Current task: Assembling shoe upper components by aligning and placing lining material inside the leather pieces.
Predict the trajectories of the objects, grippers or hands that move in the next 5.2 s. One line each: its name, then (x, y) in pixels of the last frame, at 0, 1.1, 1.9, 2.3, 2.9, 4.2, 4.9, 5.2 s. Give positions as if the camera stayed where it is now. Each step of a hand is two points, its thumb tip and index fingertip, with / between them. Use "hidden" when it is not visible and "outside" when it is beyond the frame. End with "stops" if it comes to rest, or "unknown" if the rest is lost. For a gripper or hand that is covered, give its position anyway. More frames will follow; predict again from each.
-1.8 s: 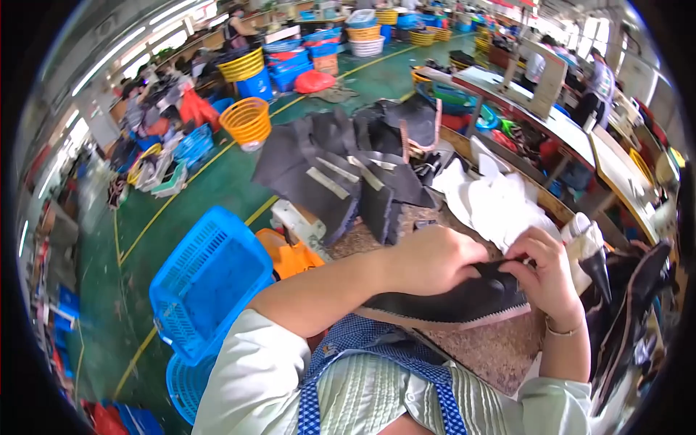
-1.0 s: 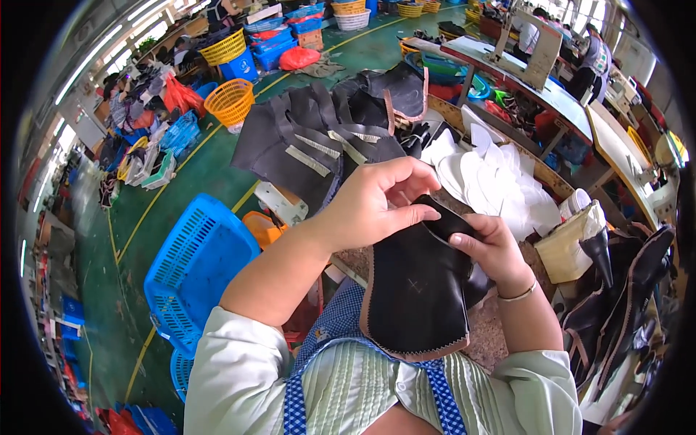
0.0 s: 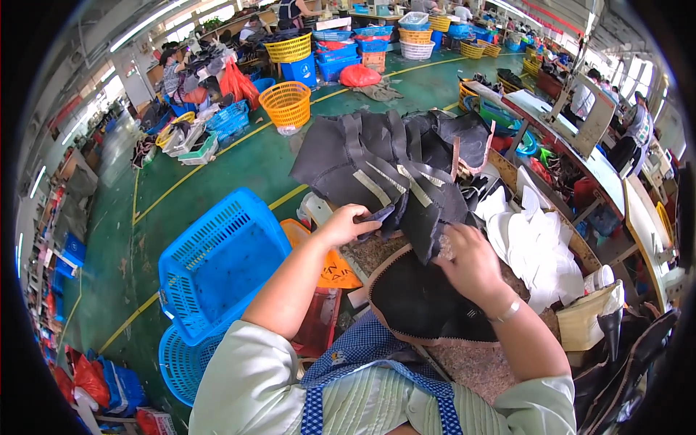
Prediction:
black leather shoe upper with pink trim: (430, 301) hidden (445, 319) (417, 372) (400, 372) (411, 381) (383, 349) (423, 351)
gray lining with pale stripe: (353, 179) (403, 303) (370, 139) (361, 174) stops
left hand: (378, 228)/(373, 224) (409, 305)/(435, 259) (396, 145)/(388, 139) (454, 335)/(459, 340) (431, 338)/(432, 344) (433, 368)/(431, 352) (455, 338)/(459, 312) (415, 349)/(434, 309)
right hand: (441, 261)/(448, 233) (450, 288)/(442, 280) (502, 330)/(507, 321) (500, 355)/(505, 346) (487, 354)/(493, 347) (495, 357)/(513, 325) (490, 335)/(494, 320) (502, 336)/(502, 323)

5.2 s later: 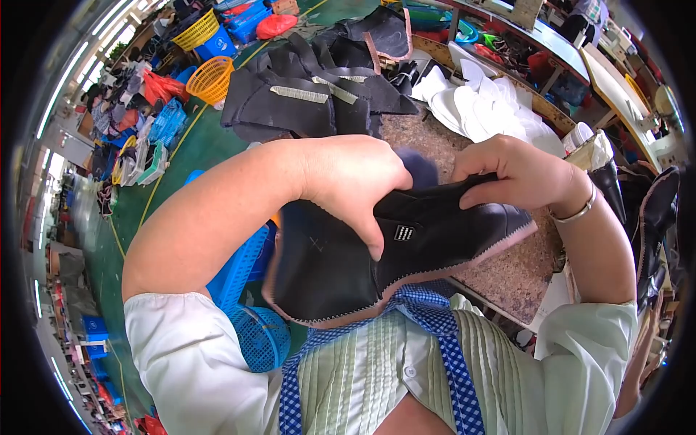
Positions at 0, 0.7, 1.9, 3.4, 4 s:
black leather shoe upper with pink trim: (386, 248) (407, 253) (406, 223) (390, 295) (392, 243)
left hand: (368, 246)/(377, 196) (364, 236)/(358, 194) (399, 179)/(383, 124) (436, 185)/(407, 160) (379, 184)/(370, 160)
right hand: (468, 206)/(462, 190) (441, 217)/(440, 198) (445, 174)/(466, 166) (446, 179)/(462, 167) (463, 246)/(481, 225)

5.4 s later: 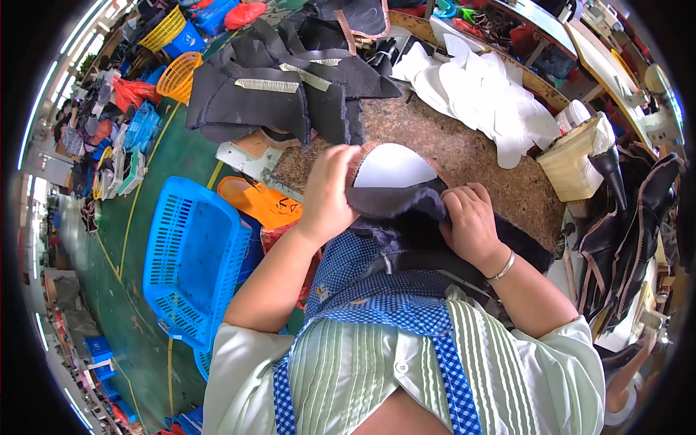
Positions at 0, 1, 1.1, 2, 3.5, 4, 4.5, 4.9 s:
black leather shoe upper with pink trim: (419, 223) (416, 226) (418, 225) (455, 169) (610, 243) stops
gray lining with pale stripe: (252, 98) (252, 98) (252, 98) (252, 98) (252, 98) (252, 98) (142, 54) (189, 66)
stack of gray fur-backed linings: (304, 83) (304, 83) (304, 83) (304, 83) (304, 83) (284, 79) (169, 50) (228, 38)
black leather shoe upper with pink trim: hidden hidden hidden hidden hidden hidden (287, 94) (372, 111)
left hand: (368, 193)/(359, 159) (358, 235)/(367, 200) (358, 238)/(368, 202) (374, 172)/(400, 138) (332, 130)/(315, 113) (328, 113)/(326, 84) (148, 78)/(133, 67) (236, 74)/(247, 33)
right hand: (444, 221)/(446, 208) (370, 186)/(378, 136) (369, 186)/(379, 135) (487, 234)/(482, 210) unknown

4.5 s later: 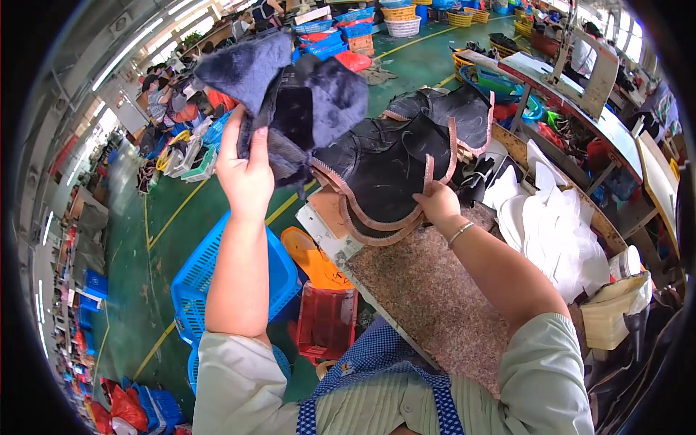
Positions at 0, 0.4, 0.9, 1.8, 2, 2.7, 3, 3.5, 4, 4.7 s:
gray lining with pale stripe: (261, 92) (306, 129) (346, 181) stops
stack of gray fur-backed linings: (291, 107) (354, 124) (403, 204) stops
black leather shoe upper with pink trim: (386, 187) (464, 251) (480, 353) (478, 340) (479, 338) (495, 333) (491, 332) (491, 332) (491, 332) (487, 346)
white notched heel stiffener: hidden hidden (562, 298) (558, 290) (574, 277) (453, 328) (452, 342) (450, 342) (457, 342) (448, 353)
left hand: (264, 128)/(250, 106) (352, 164)/(376, 132) (460, 318)/(472, 285) (467, 372)/(481, 364) (465, 370)/(481, 364) (438, 364)/(449, 331) (432, 337)/(435, 316) (427, 333)/(424, 319) (443, 349)/(454, 333) (434, 366)/(436, 359)
right hand: (413, 195)/(428, 196) (526, 251)/(524, 260) (554, 316)/(573, 302) (562, 300)/(561, 291) (587, 265)/(580, 270) (488, 342)/(481, 327) (469, 347)/(482, 326) (467, 346)/(471, 338) (473, 337)/(472, 335) (457, 371)/(459, 367)

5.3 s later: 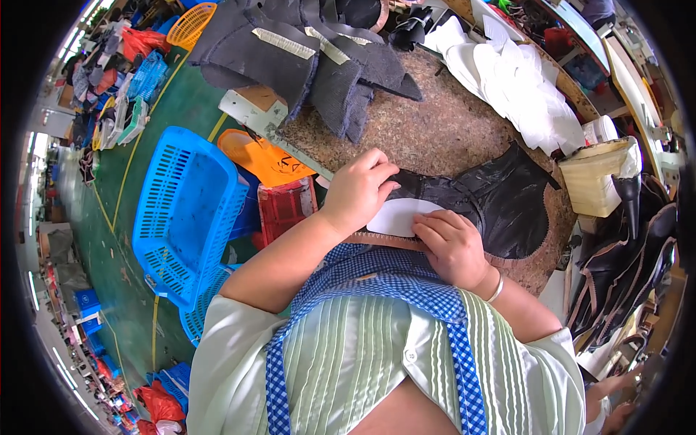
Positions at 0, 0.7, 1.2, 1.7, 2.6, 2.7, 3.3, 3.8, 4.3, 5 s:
black leather shoe upper with pink trim: (462, 198) (457, 193) (417, 131) (407, 136) (418, 132) (421, 143) stops
white notched heel stiffener: (405, 217) (408, 192) (359, 105) stops
white half-moon toe stiffener: hidden hidden hidden hidden (473, 32) (480, 32) outside (490, 102) (492, 176) (550, 191)
left hand: (394, 187)/(395, 172) (403, 227)/(409, 203) (420, 195)/(441, 161) (429, 216)/(436, 193) (443, 198)/(437, 178) (466, 140)/(449, 126) (463, 84)/(451, 74) (467, 82)/(464, 85) (485, 212)/(467, 183) (431, 61)/(415, 58)
right hand: (425, 246)/(418, 225) (426, 244)/(443, 217) (471, 80)/(476, 79) (482, 46)/(500, 31) (493, 21)/(498, 23) (501, 21)/(504, 24) outside/(544, 2) (537, 100)/(534, 102) (505, 191)/(517, 198) (584, 201)/(583, 196)

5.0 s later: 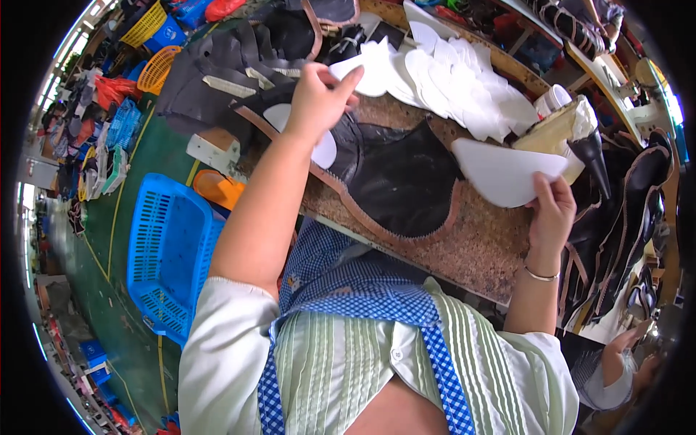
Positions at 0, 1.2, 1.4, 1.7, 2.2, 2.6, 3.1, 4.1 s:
black leather shoe upper with pink trim: (364, 163) (362, 159) (361, 161) (363, 162) (363, 162) (366, 158) (372, 143) (390, 230)
white half-moon toe stiffener: (506, 174) (494, 156) (470, 163) (443, 174) (419, 213) (413, 211) (440, 192) hidden
left hand: (357, 76)/(346, 77) (406, 218)/(411, 207) (405, 227)/(410, 218) (400, 271)/(393, 265) (392, 211)/(381, 188) (373, 210)/(357, 193) (308, 169)/(315, 161) (399, 199)/(399, 182)
right hand: (541, 176)/(540, 171) (507, 163)/(504, 157) (489, 173)/(483, 167) (472, 178)/(467, 172) (441, 204)/(447, 201) (442, 219)/(451, 202) (340, 169)/(340, 160) (475, 186)/(477, 169)

